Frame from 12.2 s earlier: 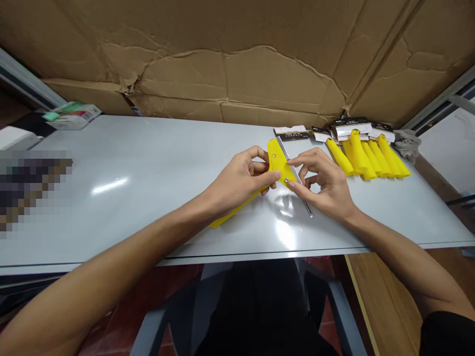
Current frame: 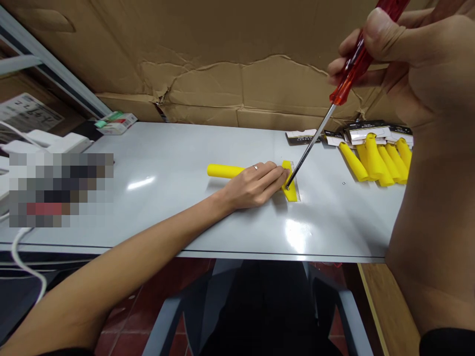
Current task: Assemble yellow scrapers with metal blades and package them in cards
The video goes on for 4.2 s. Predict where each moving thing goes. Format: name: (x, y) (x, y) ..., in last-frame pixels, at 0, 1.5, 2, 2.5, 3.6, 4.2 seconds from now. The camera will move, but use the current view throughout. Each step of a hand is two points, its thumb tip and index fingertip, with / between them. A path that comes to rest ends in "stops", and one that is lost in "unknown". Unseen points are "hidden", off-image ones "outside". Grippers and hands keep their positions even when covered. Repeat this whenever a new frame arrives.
yellow scraper with metal blade: (256, 176) (251, 175) (255, 178) (257, 187) stops
red-handled screwdriver: hidden hidden (368, 122) (326, 96) (326, 102) (323, 103)
small metal screw: (344, 183) (344, 183) (338, 183) (269, 174) (276, 171) (277, 170)
left hand: (277, 179)/(289, 176) (278, 173)/(281, 170) (280, 173)/(278, 170) (274, 181)/(278, 178) (284, 181)/(278, 178) (287, 182)/(277, 179)

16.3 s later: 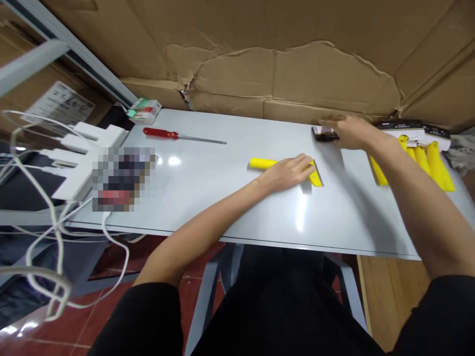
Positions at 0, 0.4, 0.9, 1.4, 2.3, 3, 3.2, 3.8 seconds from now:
yellow scraper with metal blade: (288, 168) (268, 125) (262, 118) (277, 130) (287, 132) (290, 131) (292, 139) (319, 163)
black and white card sleeve: hidden (323, 141) (302, 150) (301, 162) (293, 175) (313, 162) (300, 173) (314, 162)
left hand: (304, 167)/(306, 170) (272, 106)/(263, 118) (254, 100)/(249, 109) (275, 113)/(265, 121) (298, 115)/(275, 125) (279, 109)/(259, 112) (285, 114)/(257, 120) (314, 150)/(285, 153)

